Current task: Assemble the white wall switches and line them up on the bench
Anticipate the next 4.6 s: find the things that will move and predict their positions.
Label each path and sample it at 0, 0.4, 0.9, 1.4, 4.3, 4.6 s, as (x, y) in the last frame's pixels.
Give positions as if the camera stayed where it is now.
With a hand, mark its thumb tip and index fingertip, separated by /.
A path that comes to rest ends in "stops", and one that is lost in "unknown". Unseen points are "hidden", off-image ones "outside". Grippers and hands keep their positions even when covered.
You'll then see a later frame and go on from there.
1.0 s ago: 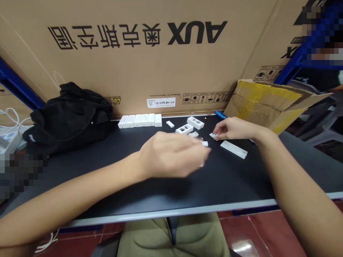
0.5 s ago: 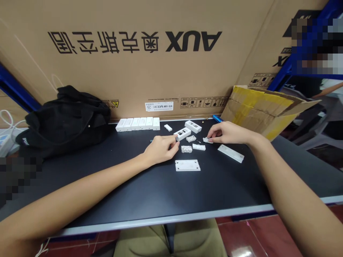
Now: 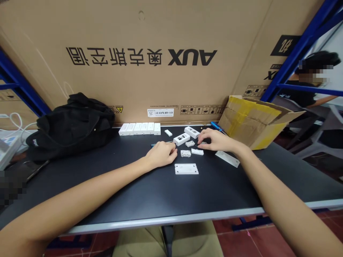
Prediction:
right hand: (198, 147)/(199, 146) (195, 147)/(199, 147) (194, 147)/(199, 146) (195, 148)/(201, 146) (208, 138)/(209, 140) (209, 139)/(208, 141)

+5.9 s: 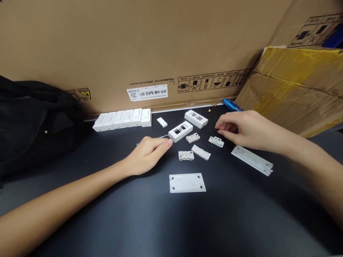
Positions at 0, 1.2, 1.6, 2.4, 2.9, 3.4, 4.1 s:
left hand: (172, 141)/(154, 153) (171, 145)/(167, 155) (171, 145)/(160, 155) (170, 153)/(177, 157) (179, 163)/(182, 159) (178, 161)/(181, 159) (179, 164)/(185, 158)
right hand: (221, 132)/(219, 133) (220, 132)/(218, 134) (221, 132)/(218, 131) (222, 132)/(216, 132) (214, 140)/(216, 138) (213, 143)/(213, 139) (210, 144)/(209, 140)

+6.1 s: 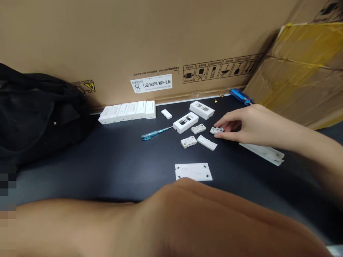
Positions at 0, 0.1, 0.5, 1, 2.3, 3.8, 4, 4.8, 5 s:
right hand: (216, 133)/(216, 130) (216, 133)/(216, 130) (216, 134)/(217, 129) (214, 129)/(216, 128) (227, 117)/(224, 115) (231, 109)/(228, 111) (231, 112)/(227, 112) (211, 125)/(212, 127) (204, 136)/(206, 140)

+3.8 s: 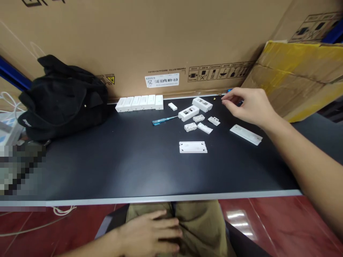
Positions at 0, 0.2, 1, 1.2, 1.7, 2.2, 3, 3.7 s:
right hand: (225, 103)/(223, 105) (225, 105)/(222, 106) (209, 111)/(210, 114) (203, 121)/(205, 124) (201, 121)/(202, 126) (206, 116)/(203, 121) (214, 104)/(211, 105) (221, 102)/(217, 102)

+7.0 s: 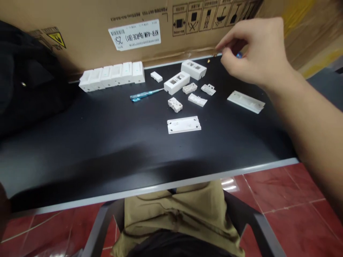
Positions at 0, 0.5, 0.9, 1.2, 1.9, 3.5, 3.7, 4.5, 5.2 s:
white switch module with brass terminals: (175, 105) (175, 105) (176, 108) (175, 106) (184, 106) (186, 118) stops
right hand: (224, 55)/(213, 56) (206, 75)/(200, 77) (195, 88)/(187, 88) (194, 95)/(187, 98) (188, 108)/(185, 107) (190, 121)/(193, 123) (190, 120)/(192, 122) (189, 120)/(189, 119) unknown

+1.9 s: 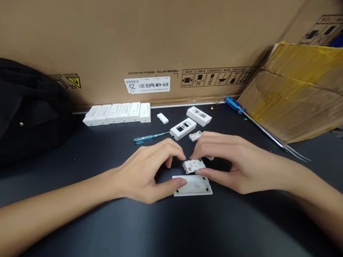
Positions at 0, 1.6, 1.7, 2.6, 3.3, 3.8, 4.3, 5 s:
white switch module with brass terminals: (193, 166) (195, 177) (194, 178) (195, 177) (195, 180) (195, 180) (195, 180) (192, 179)
right hand: (199, 170)/(195, 168) (200, 183)/(202, 184) (199, 183)/(201, 183) (199, 185)/(198, 179) unknown

